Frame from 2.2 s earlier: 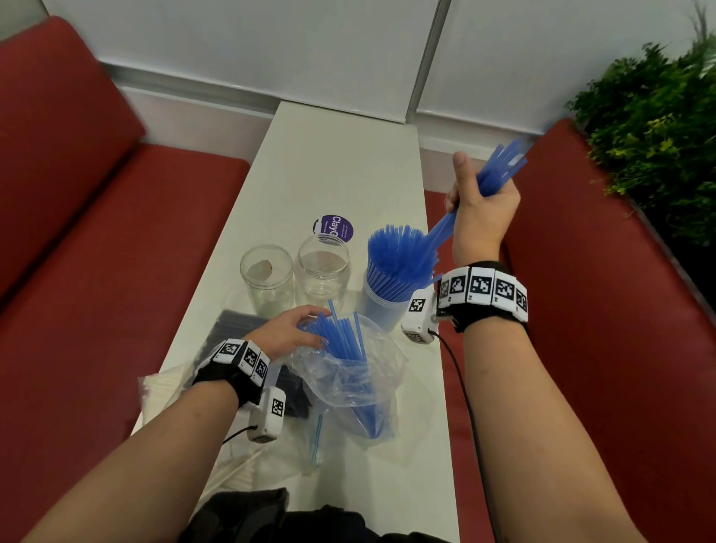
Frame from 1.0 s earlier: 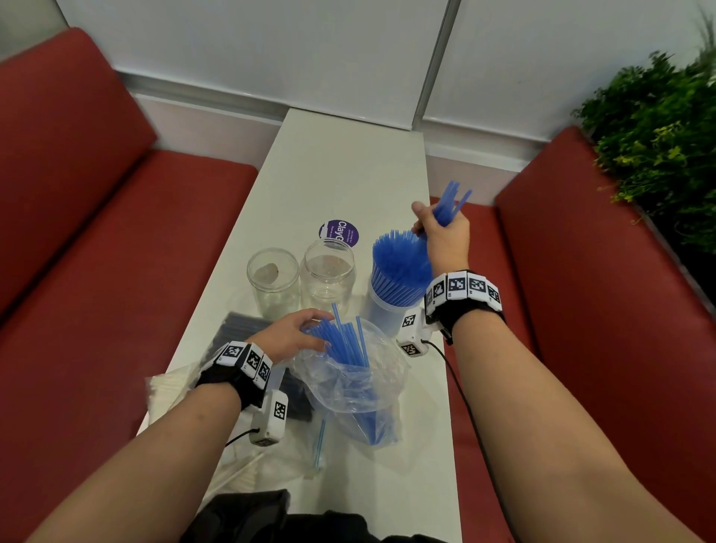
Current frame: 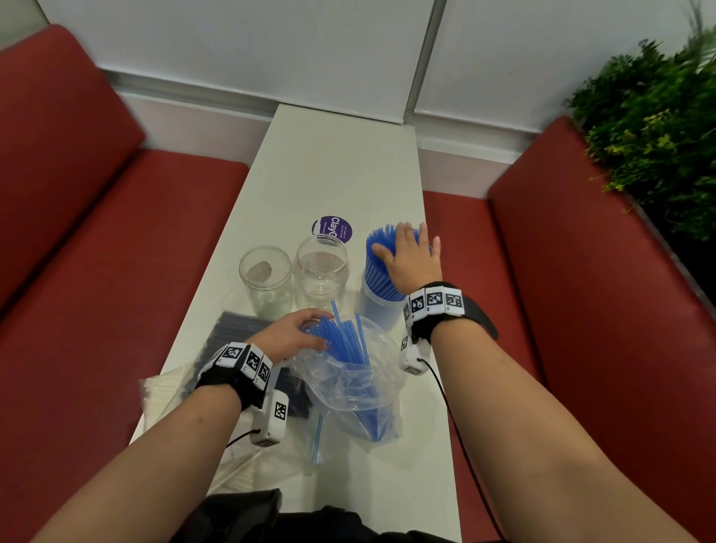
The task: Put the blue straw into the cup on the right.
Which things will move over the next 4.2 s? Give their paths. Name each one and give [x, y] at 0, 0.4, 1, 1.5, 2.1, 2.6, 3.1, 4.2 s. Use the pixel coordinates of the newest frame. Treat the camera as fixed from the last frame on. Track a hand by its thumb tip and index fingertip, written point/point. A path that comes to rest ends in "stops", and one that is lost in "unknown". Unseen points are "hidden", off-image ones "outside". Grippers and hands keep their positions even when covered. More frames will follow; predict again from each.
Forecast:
bunch of blue straws: hidden hidden hidden [353, 363] [369, 340] [393, 299] [489, 202] [422, 229]
right hand: [379, 240]/[404, 221] [416, 240]/[437, 239] [353, 344]/[363, 332] [339, 369]/[345, 341] [351, 325]/[352, 321] [372, 258]/[379, 271] [494, 152]/[495, 177] [427, 192]/[413, 200]

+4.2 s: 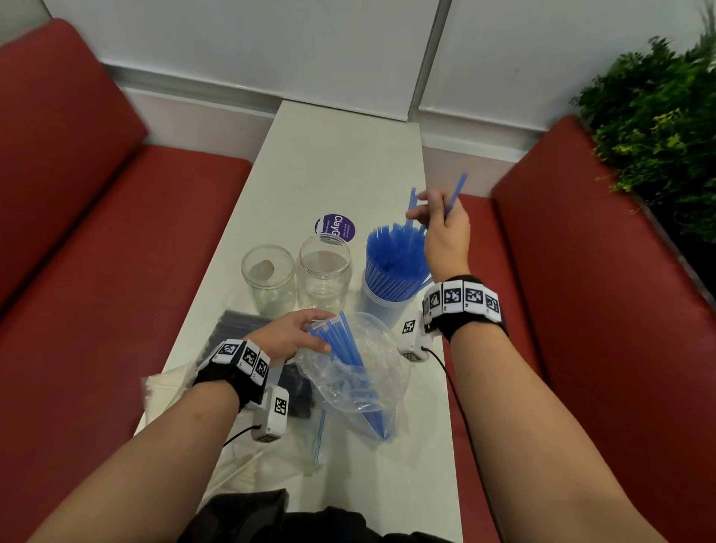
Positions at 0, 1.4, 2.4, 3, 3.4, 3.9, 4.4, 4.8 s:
clear plastic bag: [358, 374] [359, 376] [357, 376] [346, 380] [341, 383] [344, 387] [358, 383] [357, 380]
bunch of blue straws: [354, 362] [354, 362] [354, 362] [351, 355] [359, 362] [374, 354] [492, 165] [478, 205]
right hand: [434, 192]/[419, 200] [413, 233]/[417, 221] [410, 242]/[427, 235] [341, 359]/[353, 332] [345, 366]/[347, 336] [347, 326]/[357, 333] [494, 116]/[497, 138] [486, 158]/[486, 179]

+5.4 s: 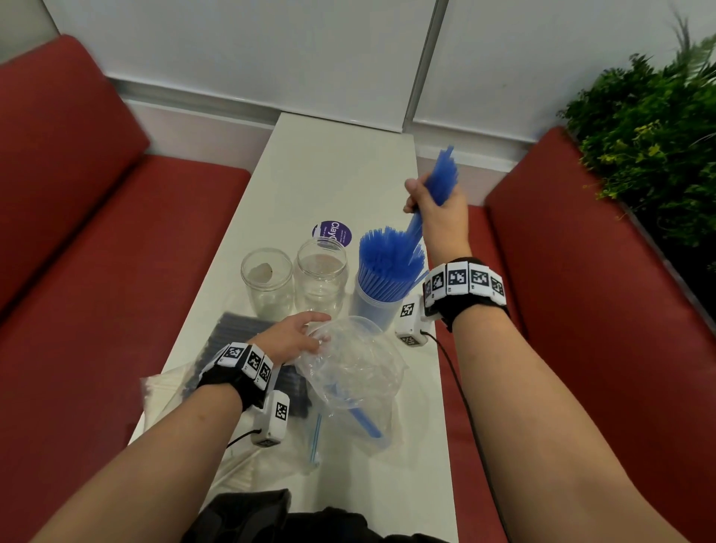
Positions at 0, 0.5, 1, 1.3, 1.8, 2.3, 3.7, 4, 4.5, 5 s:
clear plastic bag: [355, 375] [351, 377] [351, 376] [352, 375] [350, 376] [346, 377] [333, 393] [336, 389] [350, 379] [355, 375]
bunch of blue straws: [428, 207] [404, 236] hidden hidden hidden hidden hidden hidden hidden hidden
small bunch of blue straws: [360, 416] [360, 416] [360, 416] [360, 416] [360, 416] [360, 416] [341, 403] [344, 391] [349, 381] [353, 380]
left hand: [316, 354]/[331, 322] [312, 356]/[326, 323] [311, 354]/[325, 323] [313, 352]/[328, 322] [322, 346]/[326, 319] [320, 314]/[325, 316] [317, 370]/[330, 333] [329, 377]/[340, 339] [330, 350]/[324, 344] [344, 355]/[339, 319]
right hand: [410, 183]/[416, 190] [411, 174]/[409, 162] [385, 210]/[377, 194] [392, 215]/[419, 198] [407, 216]/[435, 203] [396, 245]/[423, 233] [329, 386]/[345, 420] [331, 386]/[330, 387] [334, 367]/[331, 367] [341, 356]/[333, 363]

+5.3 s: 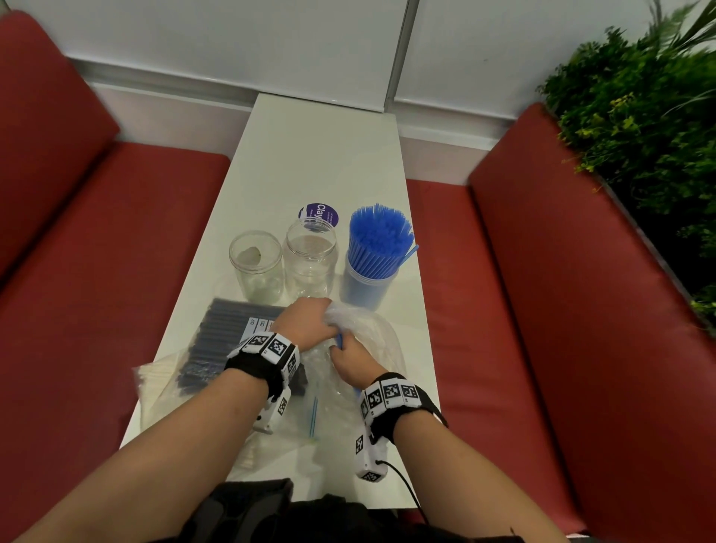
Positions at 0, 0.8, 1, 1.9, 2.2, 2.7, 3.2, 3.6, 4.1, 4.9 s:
clear plastic bag: [355, 352] [353, 344] [352, 338] [357, 375] [361, 371] [363, 373] [361, 369] [358, 366] [356, 368] [351, 367]
small bunch of blue straws: [345, 352] [343, 328] [328, 320] [374, 306] [464, 160] [444, 201] [397, 218] hidden hidden hidden
left hand: [337, 328]/[330, 319] [322, 306]/[323, 312] [318, 294]/[320, 302] [323, 317]/[321, 326] [321, 318]/[318, 329] [327, 317]/[322, 328] [326, 315]/[323, 320] [320, 315]/[318, 319] [317, 316]/[319, 318] [314, 313]/[314, 320]
right hand: [334, 348]/[330, 331] [330, 315]/[328, 302] [311, 318]/[316, 320] [362, 261]/[367, 278] [484, 125]/[478, 138] [457, 169]/[450, 185] [387, 208]/[389, 213] [375, 192]/[382, 174] [393, 192]/[422, 184] [361, 228]/[377, 200]

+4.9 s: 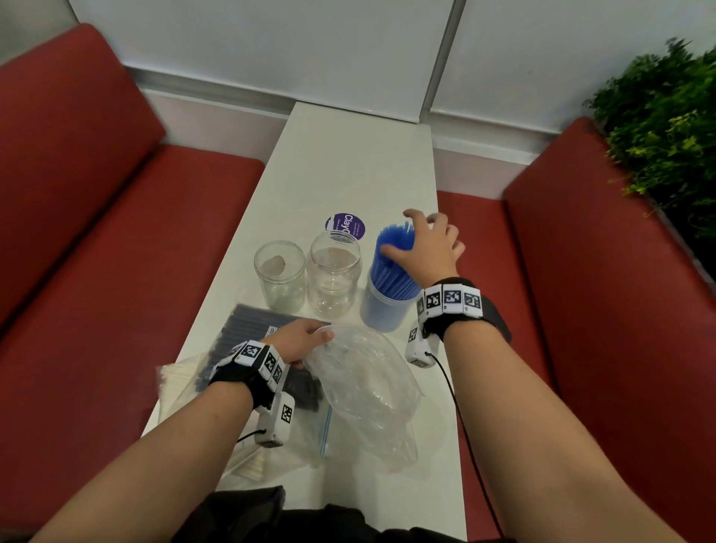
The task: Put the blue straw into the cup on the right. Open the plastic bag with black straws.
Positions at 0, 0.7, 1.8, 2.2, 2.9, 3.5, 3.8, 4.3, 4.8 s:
clear plastic bag: [367, 387] [388, 393] [366, 363] [353, 312] [374, 312] [340, 326] [344, 335] [338, 300] [366, 307]
left hand: [333, 329]/[332, 335] [337, 335]/[336, 344] [340, 302]/[337, 296] [282, 229]/[298, 241] [260, 246]/[270, 221] [289, 197]/[302, 205] [290, 233]/[293, 177] [315, 213]/[319, 225] [331, 248]/[325, 256]
right hand: [387, 246]/[405, 218] [400, 247]/[419, 227] [428, 294]/[432, 310] [471, 286]/[460, 292] [522, 245]/[516, 242] [379, 315]/[382, 320] [386, 286]/[380, 293] [406, 309]/[417, 289] [471, 248]/[484, 230]

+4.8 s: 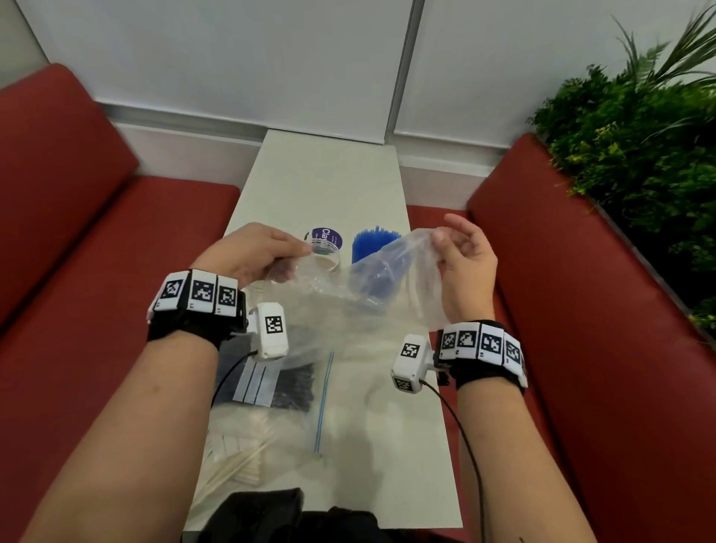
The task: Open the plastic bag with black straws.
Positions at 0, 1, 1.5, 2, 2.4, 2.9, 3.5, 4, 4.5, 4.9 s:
clear plastic bag: [349, 297] [336, 299] [339, 327] [365, 283] [346, 278] [357, 298] [341, 268] [362, 250] [364, 259] [352, 261]
left hand: [314, 246]/[309, 255] [234, 231]/[247, 244] [267, 233]/[271, 248] [260, 185]/[249, 189] [265, 208]/[275, 218] [294, 242]/[294, 250] [246, 200]/[271, 206] [281, 212]/[295, 223] [277, 194]/[297, 224] [282, 208]/[290, 209]
right hand: [435, 237]/[445, 221] [452, 284]/[446, 283] [425, 289]/[432, 282] [426, 217]/[407, 217] [435, 235]/[422, 243] [439, 243]/[434, 247] [408, 256]/[404, 255] [449, 228]/[440, 232] [448, 239]/[437, 240] [435, 275]/[447, 266]

